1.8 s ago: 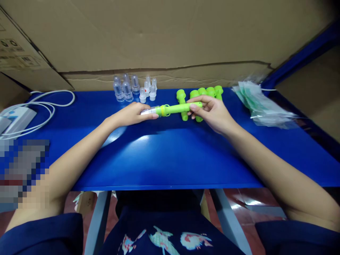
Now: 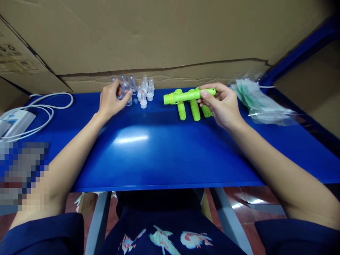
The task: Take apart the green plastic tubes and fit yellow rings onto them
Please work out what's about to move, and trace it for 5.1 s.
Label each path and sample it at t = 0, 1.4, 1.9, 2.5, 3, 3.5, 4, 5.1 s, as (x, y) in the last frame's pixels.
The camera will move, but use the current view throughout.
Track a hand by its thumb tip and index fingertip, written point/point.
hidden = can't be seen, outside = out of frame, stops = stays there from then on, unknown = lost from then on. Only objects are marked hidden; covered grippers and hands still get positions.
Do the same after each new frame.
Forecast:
green plastic tube: (190, 96) (189, 98) (188, 99) (188, 100) (186, 101) (186, 100) (186, 100) (170, 109)
yellow ring: (172, 98) (171, 102) (170, 103) (169, 104) (169, 106) (169, 105) (169, 104) (156, 111)
small white plastic insert: (143, 100) (147, 95) (151, 88) (153, 88) (154, 89) (154, 85) (152, 84) (151, 87)
small white plastic insert: (140, 94) (141, 91) (141, 88) (141, 84) stops
left hand: (132, 91)/(124, 92) (146, 101)/(143, 105) (150, 96)/(146, 99) (152, 96)/(149, 99) (146, 99)/(146, 98) (153, 100)/(153, 95) (153, 99)/(152, 94) (159, 120)/(152, 107)
right hand: (200, 92)/(198, 90) (198, 94)/(197, 91) (198, 94)/(197, 92) (197, 95)/(196, 93) (195, 97)/(194, 94) (195, 97)/(193, 95) (194, 97)/(193, 94) (182, 111)/(182, 107)

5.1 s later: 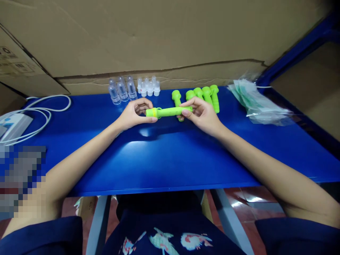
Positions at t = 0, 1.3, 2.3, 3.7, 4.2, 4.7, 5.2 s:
green plastic tube: (169, 111) (166, 113) (166, 115) (172, 115) (171, 97) (174, 98) (188, 89)
yellow ring: (155, 113) (152, 114) (157, 117) (166, 124) (160, 101) (154, 107) (141, 107)
left hand: (158, 122)/(151, 109) (154, 119)/(149, 111) (157, 122)/(156, 113) (163, 123)/(156, 121) (155, 101)/(149, 107) (148, 105)/(144, 111) (141, 105)/(137, 105)
right hand: (181, 113)/(181, 108) (176, 115)/(176, 111) (175, 118)/(166, 111) (176, 113)/(172, 111) (173, 98)/(172, 94) (184, 94)/(183, 92) (190, 91)/(191, 92)

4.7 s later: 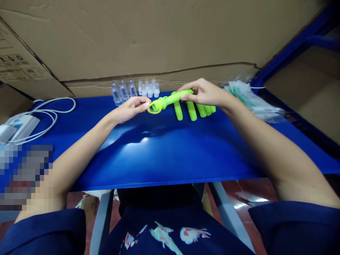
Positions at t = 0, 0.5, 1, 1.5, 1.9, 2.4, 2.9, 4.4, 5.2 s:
green plastic tube: (173, 98) (186, 90) (191, 94) (185, 98) (180, 99) (178, 96) stops
green plastic tube: (178, 108) (178, 108) (178, 108) (178, 108) (173, 105) (169, 104) (166, 108) (165, 115) (169, 104)
yellow ring: (155, 107) (142, 108) (142, 107) (140, 107) stops
yellow ring: hidden hidden hidden hidden hidden hidden (156, 109) (159, 121) (158, 109)
left hand: (150, 105)/(145, 111) (142, 106)/(138, 107) (142, 105)/(139, 103) (146, 108)/(150, 104) (163, 105)/(167, 99) (161, 109)/(165, 96) (159, 117)/(157, 106) (157, 118)/(153, 121) (152, 106)/(150, 113)
right hand: (182, 95)/(181, 93) (188, 92)/(189, 94) (189, 96)/(192, 91) (183, 102)/(184, 98) (175, 103)/(178, 104) (171, 109)/(170, 106) (171, 113)/(167, 110) (173, 114)/(163, 113) (178, 106)/(168, 103)

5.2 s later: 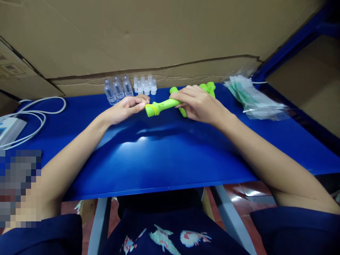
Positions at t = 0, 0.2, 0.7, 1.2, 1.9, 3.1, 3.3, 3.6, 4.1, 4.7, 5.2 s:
green plastic tube: (167, 104) (168, 102) (212, 60) (173, 100) (166, 95) stops
green plastic tube: (191, 96) (191, 96) (191, 96) (191, 96) (191, 105) (161, 108) (163, 109) (160, 111) (163, 113) (165, 112) (167, 108)
yellow ring: (155, 108) (156, 106) (121, 95) (139, 109) stops
yellow ring: hidden hidden hidden hidden hidden (155, 109) (156, 112) (154, 113) (159, 116) (161, 115) (162, 110)
left hand: (148, 106)/(146, 112) (149, 104)/(145, 111) (130, 90)/(129, 96) (140, 107)/(140, 105) (133, 105)/(136, 101) (155, 117)/(154, 106) (158, 118)/(153, 109) (158, 124)/(148, 111) (152, 116)/(150, 115) (152, 118)/(151, 120) (153, 113)/(149, 114)
right hand: (176, 104)/(166, 101) (178, 102)/(167, 97) (209, 76)/(202, 65) (174, 105)/(178, 94) (192, 95)/(194, 93) (165, 109)/(158, 106) (166, 109)/(158, 106) (163, 111)/(155, 108) (166, 113)/(156, 109) (168, 111)/(158, 106) (168, 106)/(160, 104)

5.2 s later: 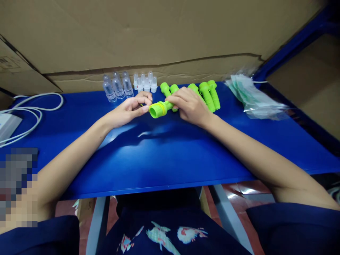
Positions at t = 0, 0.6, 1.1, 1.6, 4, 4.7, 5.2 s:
green plastic tube: (168, 106) (168, 104) (166, 113) (167, 105) (180, 87) stops
green plastic tube: (195, 91) (195, 91) (195, 91) (195, 91) (202, 98) (170, 90) (165, 98)
yellow ring: (162, 108) (161, 106) (159, 117) (159, 107) (139, 111) stops
left hand: (153, 111)/(150, 112) (157, 111)/(145, 105) (156, 125)/(147, 116) (159, 113)/(147, 108) (199, 86)/(195, 84) (166, 77)/(159, 67) (161, 103)/(155, 91)
right hand: (169, 104)/(160, 102) (168, 104)/(162, 102) (168, 112)/(159, 109) (168, 105)/(161, 101) unknown

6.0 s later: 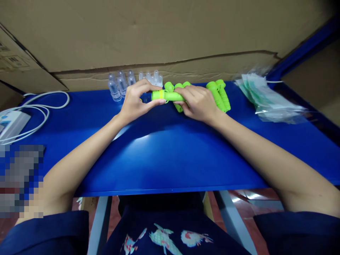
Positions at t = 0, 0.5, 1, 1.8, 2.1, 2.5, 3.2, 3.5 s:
green plastic tube: (173, 96) (173, 99) (179, 96) (189, 80) (263, 15) (213, 75) (202, 92) (201, 92)
yellow ring: (161, 95) (162, 99) (171, 98) (173, 84) (153, 86) (158, 108) (160, 118) (159, 118)
left hand: (167, 101)/(161, 91) (169, 106)/(157, 97) (165, 89)/(161, 98) (158, 83)/(153, 96) (157, 74)/(148, 84) (158, 103)/(156, 104) (158, 112)/(156, 112) (157, 115)/(154, 115)
right hand: (176, 100)/(171, 91) (174, 102)/(170, 95) (176, 100)/(169, 94) (188, 83)/(183, 79) (255, 33)/(253, 23) (216, 78)/(225, 75) (201, 89)/(208, 91) (210, 92)/(218, 89)

